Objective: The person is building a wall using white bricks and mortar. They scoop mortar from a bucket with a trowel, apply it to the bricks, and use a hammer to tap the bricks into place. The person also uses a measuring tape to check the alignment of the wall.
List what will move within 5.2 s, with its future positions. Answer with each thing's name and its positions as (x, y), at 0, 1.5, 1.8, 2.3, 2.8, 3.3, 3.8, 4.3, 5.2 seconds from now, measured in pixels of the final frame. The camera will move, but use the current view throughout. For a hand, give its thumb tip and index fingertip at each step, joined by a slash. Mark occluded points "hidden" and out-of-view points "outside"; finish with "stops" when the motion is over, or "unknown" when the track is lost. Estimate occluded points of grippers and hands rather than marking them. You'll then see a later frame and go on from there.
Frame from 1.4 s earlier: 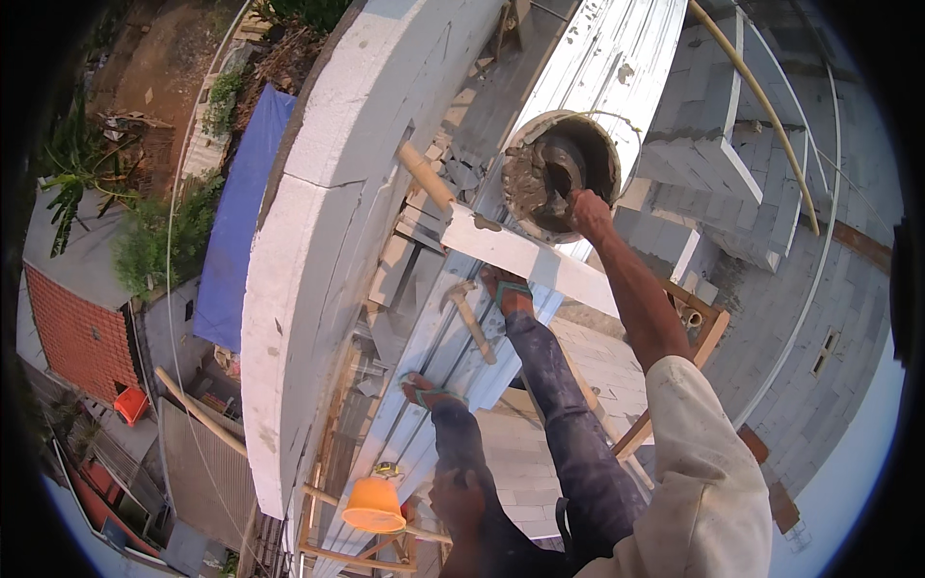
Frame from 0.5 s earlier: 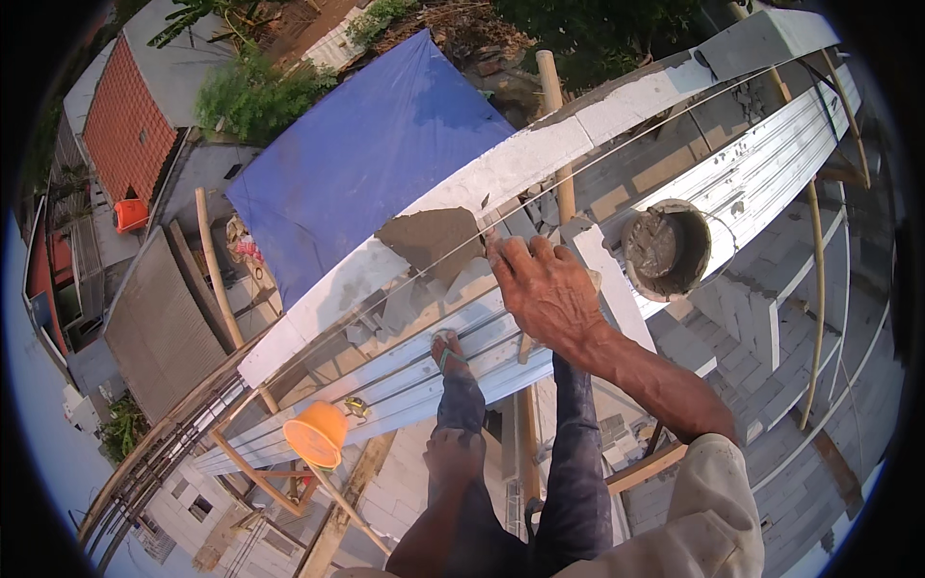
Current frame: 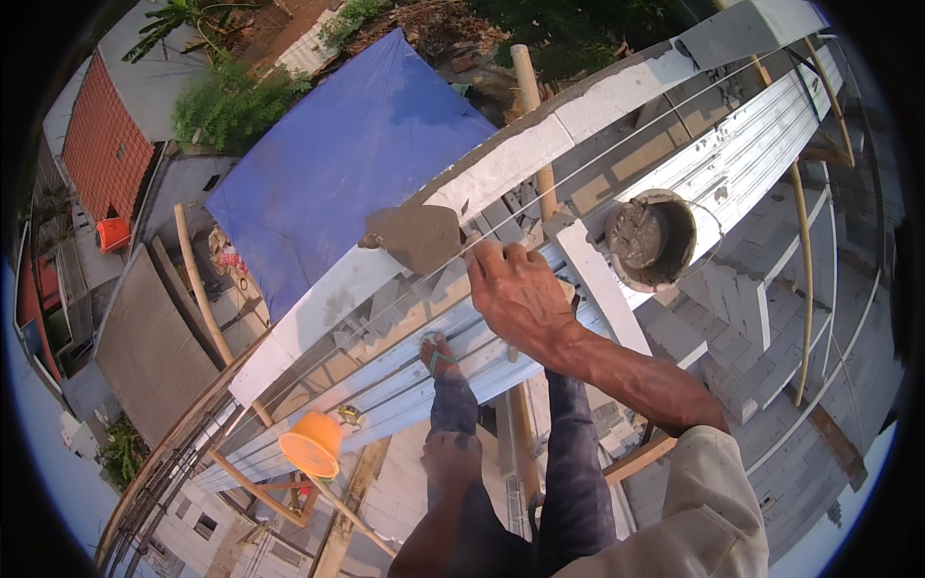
steel trowel with wooden handle: (425, 238) (676, 94) (627, 144) (559, 184) (476, 256) (653, 245) (642, 268) (561, 160) (541, 297)
right hand: (492, 282)/(487, 259) (656, 145)/(662, 138) (634, 191)/(644, 177) (591, 219)/(599, 194) (530, 284)/(527, 253) (642, 274)/(648, 277) (637, 297)/(630, 306) (563, 224)/(572, 207) (557, 339)/(564, 327)

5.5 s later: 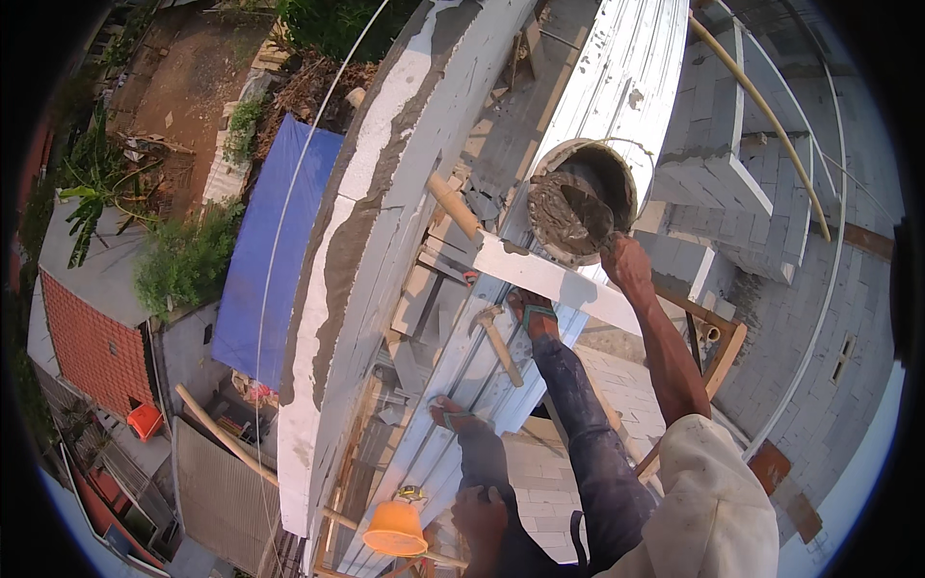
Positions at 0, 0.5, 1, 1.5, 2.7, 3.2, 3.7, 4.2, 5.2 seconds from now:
steel trowel with wooden handle: (590, 217) (575, 220) (565, 134) outside (597, 226) stops
large white brick: (558, 282) (558, 282) (558, 282) (558, 282) (568, 287) (566, 304) (612, 478) (162, 505) (327, 173)
left hand: (494, 493)/(480, 491) (496, 493)/(484, 491) (504, 485)/(491, 485) (505, 487)/(490, 487) (491, 491)/(478, 489) (490, 488)/(476, 485) (535, 521)/(483, 492) outside (322, 419)/(235, 380)
right hand: (606, 249)/(612, 249) (589, 256)/(595, 249) (619, 177)/(624, 163) (570, 3)/(593, 23) (594, 320)/(604, 282) (600, 333)/(596, 298) (657, 462)/(634, 428) unknown

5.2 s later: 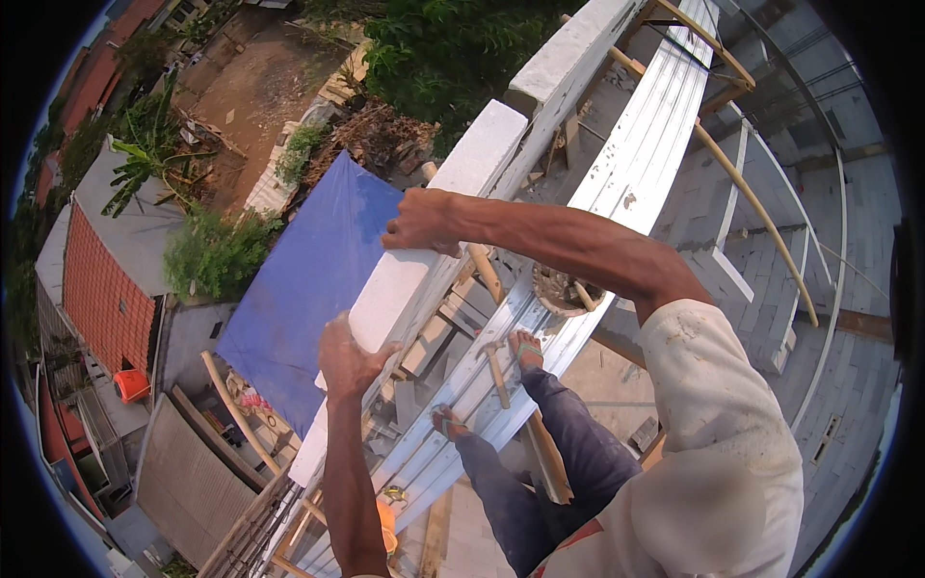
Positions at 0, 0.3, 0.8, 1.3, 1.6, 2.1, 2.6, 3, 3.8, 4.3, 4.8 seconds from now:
large white brick: (434, 224) (439, 219) (450, 208) (447, 207) (448, 208) (445, 213) (420, 251) (420, 251) (420, 251) (441, 218) (444, 218)
claw hammer with wooden handle: (496, 373) (496, 373) (496, 373) (496, 373) (496, 373) (496, 373) (496, 373) (495, 367) (524, 352) (534, 249) (527, 231)
left hand: (398, 347)/(352, 315) (407, 338)/(362, 304) (413, 327)/(365, 292) (410, 325)/(362, 288) (410, 324)/(361, 287) (413, 327)/(360, 283) (464, 421)/(437, 388) (473, 502)/(453, 484) (450, 337)/(433, 299) (436, 266)/(409, 218) (437, 264)/(409, 217)
right hand: (460, 247)/(401, 236) (462, 237)/(404, 227) (477, 224)/(417, 213) (479, 220)/(413, 210) (476, 220)/(412, 211) (456, 235)/(398, 218) (507, 400)/(517, 384) (490, 382)/(504, 364) (516, 344)/(527, 337) (535, 233)/(529, 242) (528, 214)/(521, 222)

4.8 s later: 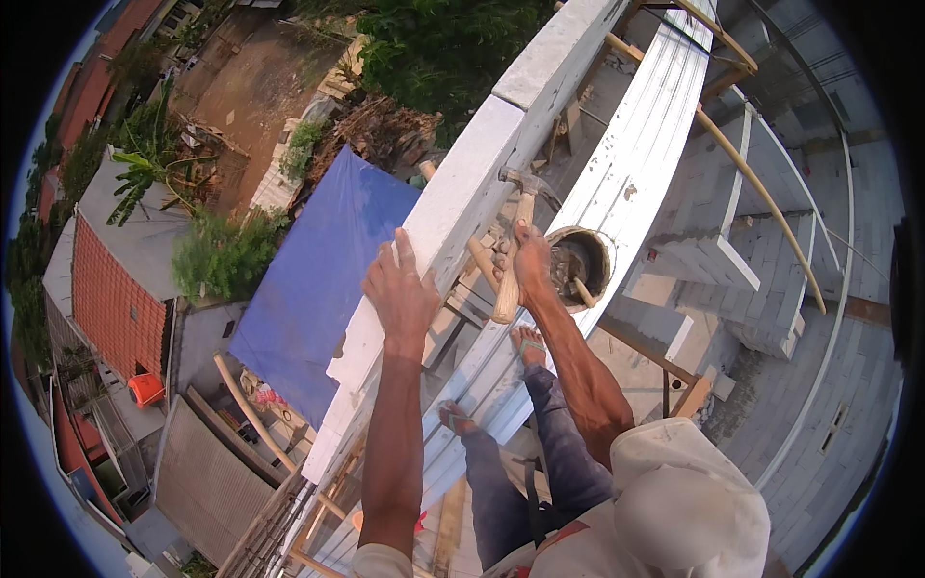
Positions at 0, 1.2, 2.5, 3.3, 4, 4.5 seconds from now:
large white brick: (438, 225) (429, 251) (414, 239) (419, 231) (409, 244) (409, 244)
claw hammer with wooden handle: (517, 240) (503, 204) (323, 402) (326, 376) (521, 407) (587, 455)
left hand: (431, 274)/(400, 231) (437, 262)/(411, 223) (413, 299)/(401, 281) (421, 286)/(400, 263) (503, 474)/(481, 463) (466, 515)/(442, 494)
right hand: (520, 222)/(514, 229) (532, 221)/(515, 178) (329, 379)/(330, 385) (329, 358)/(331, 358) (541, 402)/(558, 400) (590, 430)/(594, 431)

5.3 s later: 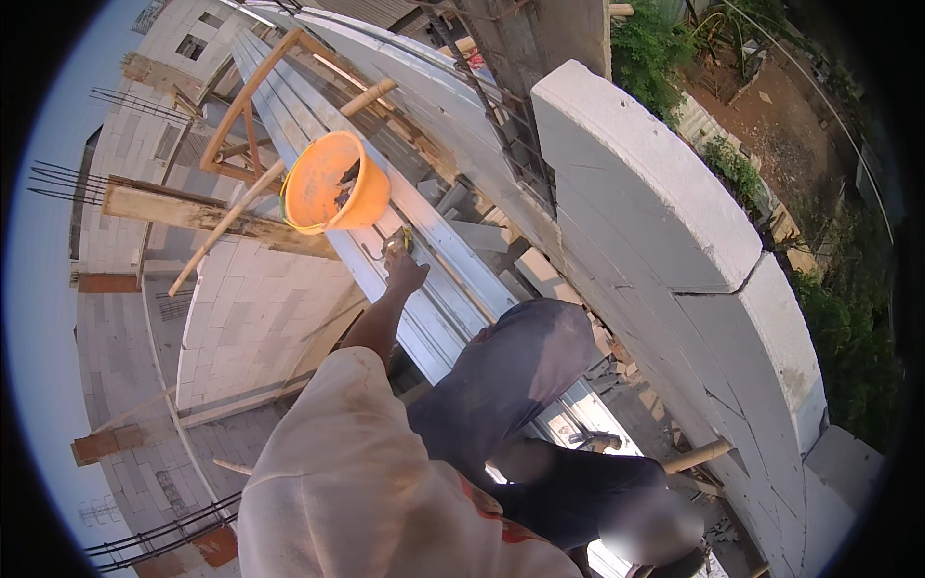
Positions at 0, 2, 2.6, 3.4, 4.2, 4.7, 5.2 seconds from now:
yellow tape measure: (400, 243) (746, 514) (790, 506) (646, 442) (610, 565) (630, 491) hidden
left hand: (431, 267)/(400, 240) (520, 60)/(526, 66) (502, 46)/(507, 49) (647, 341)/(649, 326) (618, 351)/(628, 340) (639, 371)/(640, 343) (572, 313)/(564, 295)
right hand: (610, 469)/(616, 467) (772, 475)/(800, 445) (792, 484)/(812, 472) (619, 418)/(650, 397) (609, 547)/(604, 566) (629, 485)/(635, 467) (610, 316)/(577, 303)

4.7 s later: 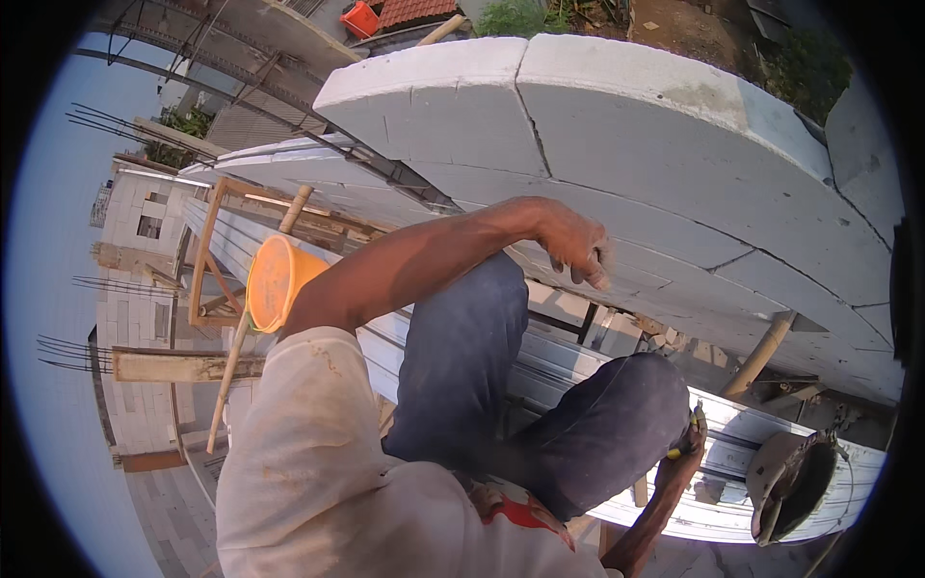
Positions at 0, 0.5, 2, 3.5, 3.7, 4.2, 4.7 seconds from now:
steel trowel with wooden handle: (776, 509) (776, 509) (776, 509) (712, 501) (767, 435) (676, 93) (566, 71)
dark mortar bucket: (792, 486) hidden (794, 482) (721, 456) stops
left hand: (594, 293)/(589, 272) (502, 287)/(502, 282) (379, 215)/(394, 192) (586, 304)/(605, 290) (589, 312)/(599, 303) (578, 314)/(602, 298) (584, 304)/(595, 296)
right hand: (697, 431)/(695, 409) (539, 265)/(511, 279) (767, 510)/(769, 487) (679, 530)/(667, 534) (702, 493)/(705, 481) (759, 239)/(767, 205) (659, 210)/(672, 167)

